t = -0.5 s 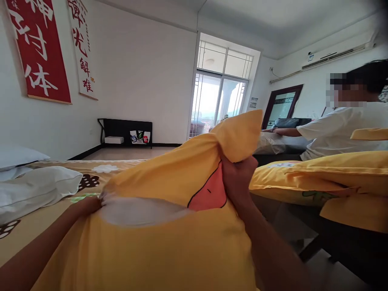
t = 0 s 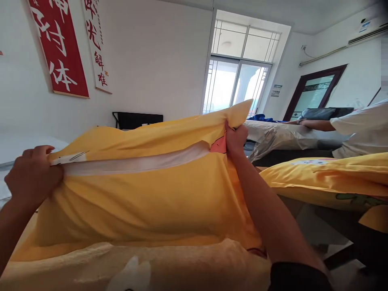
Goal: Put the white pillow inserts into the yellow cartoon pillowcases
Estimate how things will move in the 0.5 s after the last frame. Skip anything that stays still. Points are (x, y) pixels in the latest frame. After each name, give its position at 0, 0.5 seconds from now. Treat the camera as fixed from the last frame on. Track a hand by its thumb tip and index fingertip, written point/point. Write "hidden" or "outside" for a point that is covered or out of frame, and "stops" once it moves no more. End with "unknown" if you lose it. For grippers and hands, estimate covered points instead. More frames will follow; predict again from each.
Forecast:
yellow cartoon pillowcase with white pillow insert: (145, 186) (139, 209)
left hand: (56, 168)/(54, 154) (91, 197)/(93, 197)
right hand: (225, 122)/(226, 127) (188, 199)/(186, 195)

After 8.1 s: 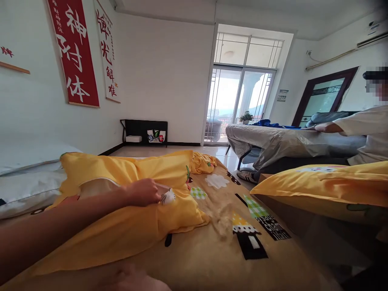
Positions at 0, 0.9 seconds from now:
yellow cartoon pillowcase with white pillow insert: (121, 210) (139, 215)
left hand: (154, 196)/(150, 202) (145, 195)/(148, 193)
right hand: outside (184, 184)/(183, 185)

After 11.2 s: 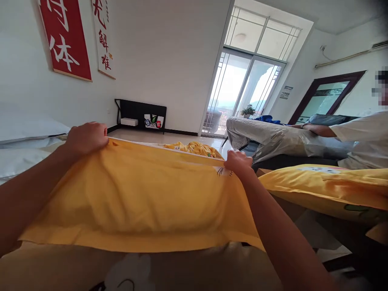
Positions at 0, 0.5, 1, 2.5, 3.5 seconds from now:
yellow cartoon pillowcase with white pillow insert: (158, 192) (160, 215) (160, 219) (160, 211) (159, 216)
left hand: (103, 147)/(103, 146) (115, 179)/(111, 179) (118, 190)/(120, 187) (160, 189)/(156, 193) (137, 187)/(127, 200)
right hand: (225, 167)/(225, 160) (217, 189)/(220, 184) unknown

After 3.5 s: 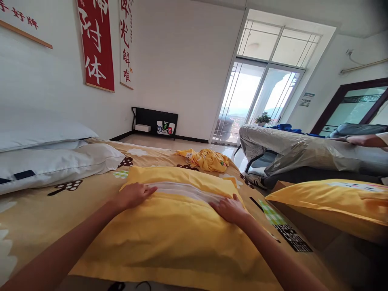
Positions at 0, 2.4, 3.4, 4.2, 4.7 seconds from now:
yellow cartoon pillowcase with white pillow insert: (176, 220) (165, 211) (197, 210) (193, 213) (193, 211)
left hand: (156, 189)/(146, 201) (121, 164)/(118, 164) (231, 195)/(231, 196) stops

